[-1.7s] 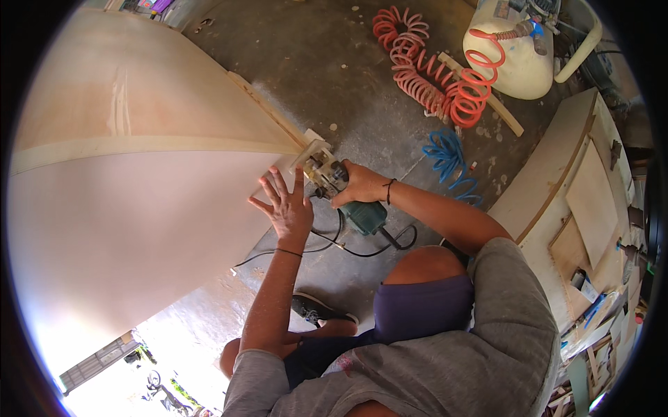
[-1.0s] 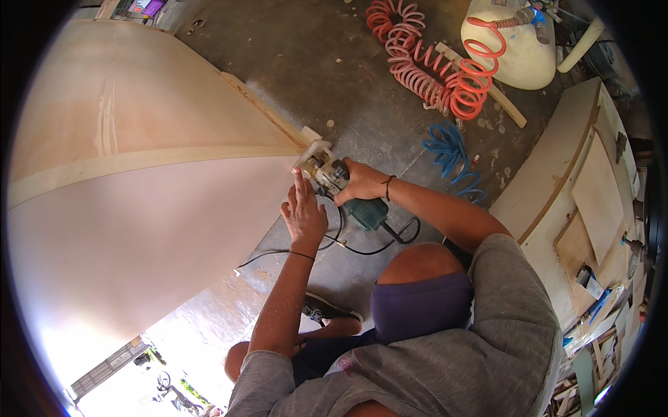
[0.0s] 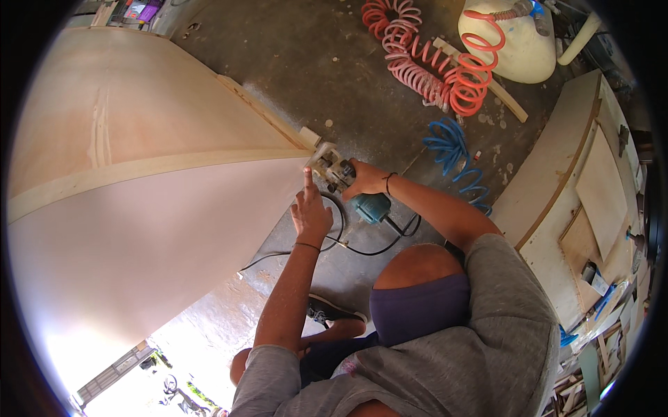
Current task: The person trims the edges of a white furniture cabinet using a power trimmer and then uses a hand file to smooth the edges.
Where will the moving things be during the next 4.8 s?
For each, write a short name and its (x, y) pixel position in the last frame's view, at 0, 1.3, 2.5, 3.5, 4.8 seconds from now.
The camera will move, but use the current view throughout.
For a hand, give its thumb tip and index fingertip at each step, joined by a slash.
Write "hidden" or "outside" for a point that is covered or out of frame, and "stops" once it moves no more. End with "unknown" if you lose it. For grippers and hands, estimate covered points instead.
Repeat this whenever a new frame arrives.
teal corded power trimmer: (353, 189) (368, 177) (488, 202) hidden hidden
left hand: (326, 210)/(310, 185) (326, 199)/(326, 175) (336, 254)/(333, 222) unknown
right hand: (343, 200)/(347, 170) (360, 186)/(359, 161) (502, 201)/(464, 175) unknown

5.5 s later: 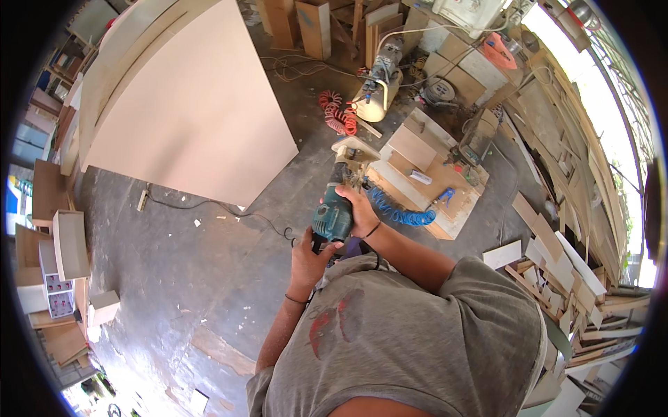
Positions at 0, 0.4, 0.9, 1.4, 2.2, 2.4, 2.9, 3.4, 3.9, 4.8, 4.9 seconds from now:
teal corded power trimmer: (338, 200) (344, 199) (364, 162) (320, 191) (202, 280) (165, 275) (141, 246) (139, 230) (93, 221) (73, 239) (78, 241)
left hand: (340, 243)/(316, 228) (335, 247)/(317, 231) (296, 337)/(292, 324) (377, 355)/(369, 361) (215, 334)/(201, 324) (182, 323)/(182, 320) (116, 347)/(119, 356) (70, 310)/(69, 313) (53, 275)/(51, 280) (60, 240)/(63, 242) (64, 243)/(67, 245)
right hand: (339, 187)/(331, 187) (345, 181)/(333, 183) (355, 156)/(346, 167) (306, 188)/(304, 203) (185, 271)/(184, 282) (151, 267)/(150, 277) (126, 240)/(124, 244) (129, 223)/(125, 224) (122, 209)/(118, 212) (93, 267)/(101, 268) (96, 270)/(103, 269)

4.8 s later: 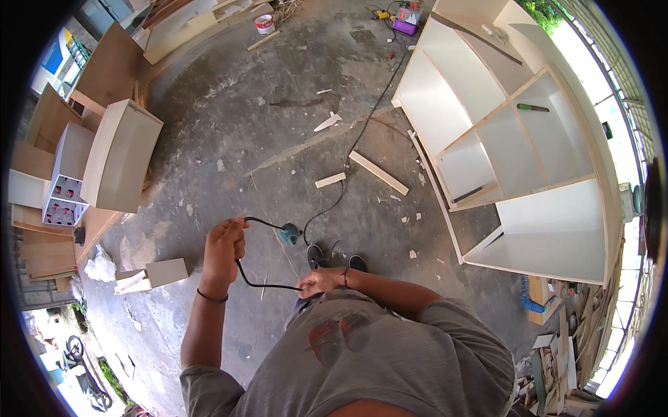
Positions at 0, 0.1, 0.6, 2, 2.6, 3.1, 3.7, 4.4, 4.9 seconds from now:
teal corded power trimmer: (288, 235) (278, 234) (249, 231) (254, 243) (254, 250) (262, 263) stops
left hand: (237, 218)/(245, 226) (225, 218)/(232, 226) (216, 233)/(217, 238) (226, 257)/(227, 260) (218, 267)/(218, 269) (254, 285)/(255, 287) (266, 255)/(271, 258) (330, 225)/(335, 231) (340, 230)/(344, 237)
right hand: (301, 294)/(296, 289) (306, 301)/(301, 292) (365, 275)/(370, 260) (396, 292)/(402, 286) (392, 292)/(398, 286) (386, 287)/(397, 281) (412, 258)/(411, 255) (510, 105)/(511, 107) (516, 120)/(517, 124)

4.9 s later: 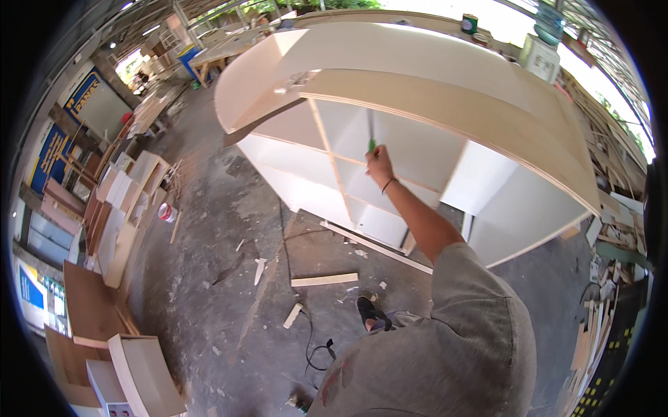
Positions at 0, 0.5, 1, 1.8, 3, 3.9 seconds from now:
green-handled hand file: (372, 133) (431, 347) (523, 335) (605, 242) (621, 238) (624, 234)
left hand: (316, 359)/(327, 358) (345, 360)/(356, 362) (423, 315)/(435, 314) (559, 218)/(555, 201) (552, 211)/(540, 194) (559, 201)/(548, 189)
right hand: (366, 152)/(371, 154) (448, 349)/(435, 342) (542, 342)/(534, 333) (616, 264)/(616, 252) (620, 264)/(620, 250) (614, 264)/(614, 251)

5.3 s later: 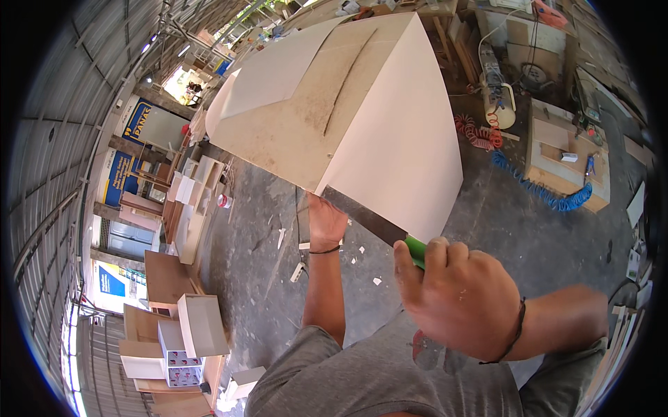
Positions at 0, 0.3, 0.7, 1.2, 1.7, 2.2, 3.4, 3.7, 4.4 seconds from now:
green-handled hand file: (378, 225) (376, 220) (359, 207) (366, 214) (350, 207) (359, 221) (376, 206) (381, 217) (387, 206)
left hand: (310, 181)/(329, 165) (306, 176)/(322, 163) (298, 172)/(323, 155) (303, 170)/(326, 153) (297, 167)/(318, 153) (299, 177)/(319, 163) (311, 171)/(328, 158) (313, 176)/(329, 163) (309, 180)/(320, 165)
right hand: (426, 282)/(412, 248) (429, 271)/(415, 238) (399, 241)/(389, 214) (410, 259)/(401, 233) (382, 242)/(376, 219) (404, 263)/(402, 250) (416, 229)/(396, 212) (426, 249)/(415, 239) (442, 229)/(422, 219)

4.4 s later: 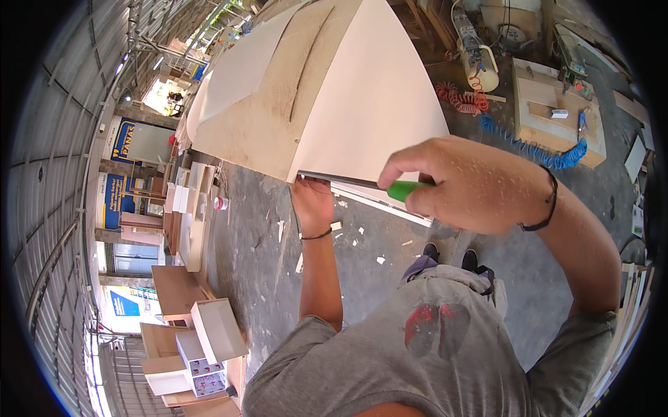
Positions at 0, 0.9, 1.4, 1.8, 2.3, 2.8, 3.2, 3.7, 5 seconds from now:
green-handled hand file: (361, 183) (465, 268) (453, 264) (451, 271) (453, 261) (402, 195) (392, 181) (358, 179) (447, 134)
left hand: (289, 168)/(298, 152) (323, 175)/(282, 170) (325, 186)/(294, 171) (337, 179)/(302, 170) (349, 175)/(323, 163) (313, 180)/(326, 156) (306, 167)/(322, 146) (295, 162)/(318, 139) (299, 178)/(274, 166)
right hand: (424, 201)/(402, 192) (493, 307)/(488, 292) (485, 310)/(483, 285) (485, 314)/(482, 290) (509, 302)/(497, 277) (512, 238)/(467, 219) (497, 225)/(449, 203) (433, 204)/(387, 188) (521, 244)/(520, 194)

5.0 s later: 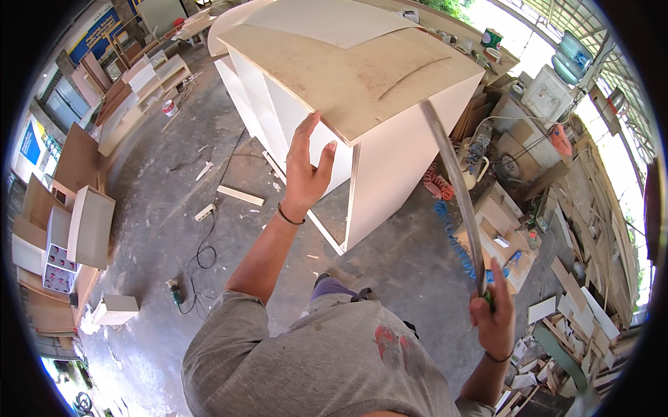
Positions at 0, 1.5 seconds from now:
green-handled hand file: (463, 201) (422, 193)
left hand: (331, 143)/(320, 116) (354, 146)/(373, 126)
right hand: (472, 301)/(485, 269) (454, 259)/(448, 218)

